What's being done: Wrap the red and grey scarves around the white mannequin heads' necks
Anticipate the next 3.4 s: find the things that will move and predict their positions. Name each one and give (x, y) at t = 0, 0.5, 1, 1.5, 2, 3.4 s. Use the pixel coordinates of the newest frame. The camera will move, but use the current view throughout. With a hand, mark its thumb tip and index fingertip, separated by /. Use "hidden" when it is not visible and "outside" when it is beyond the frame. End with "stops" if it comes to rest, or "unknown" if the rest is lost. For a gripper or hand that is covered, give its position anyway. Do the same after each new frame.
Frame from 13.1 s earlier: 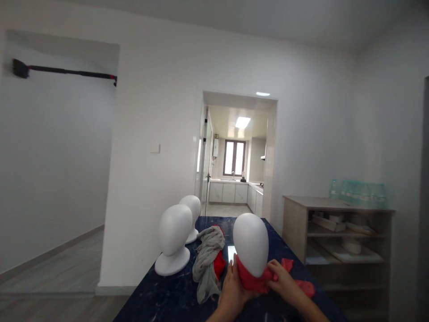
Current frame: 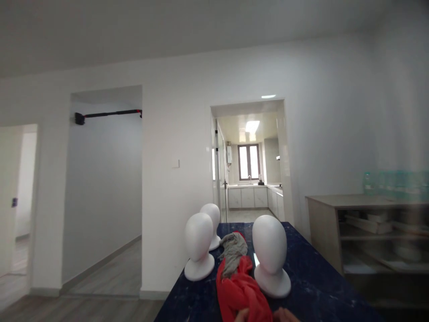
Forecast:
red scarf: hidden (254, 313) (257, 298) (269, 262) (313, 241) (303, 235)

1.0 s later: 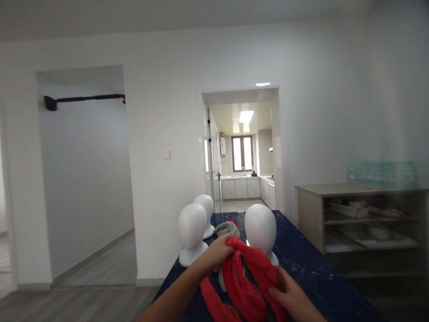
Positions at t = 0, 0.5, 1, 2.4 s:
red scarf: (247, 280) (256, 250) (301, 225) (296, 219)
left hand: (236, 252)/(238, 250) (271, 197)/(276, 194) (268, 163)/(277, 162) (235, 197)/(235, 203)
right hand: (269, 288)/(264, 271) (241, 241)/(239, 228) (291, 217)/(290, 223) (313, 229)/(313, 237)

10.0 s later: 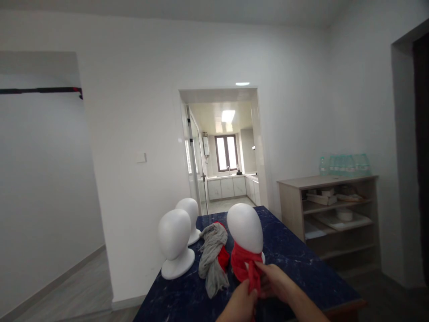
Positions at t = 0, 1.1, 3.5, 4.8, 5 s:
white mannequin head: (245, 233) hidden (261, 206) stops
red scarf: (247, 267) (260, 265) (261, 218) (265, 220) (265, 220)
right hand: (254, 262)/(256, 274) (288, 286)/(275, 273) (260, 220)/(273, 214) (273, 250)/(276, 246) (272, 249)/(276, 246)

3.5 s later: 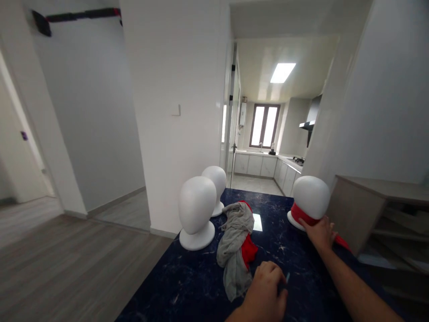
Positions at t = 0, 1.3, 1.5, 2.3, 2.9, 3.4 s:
white mannequin head: (197, 210) (197, 210) (197, 210) (196, 209) (242, 212) (275, 240)
left hand: (285, 297)/(289, 286) (274, 279)/(282, 267) (267, 269)/(264, 256) (202, 226)/(190, 217) (254, 240)/(238, 219) (286, 269)/(267, 241)
right hand: (301, 217)/(323, 216) (318, 265)/(321, 261) stops

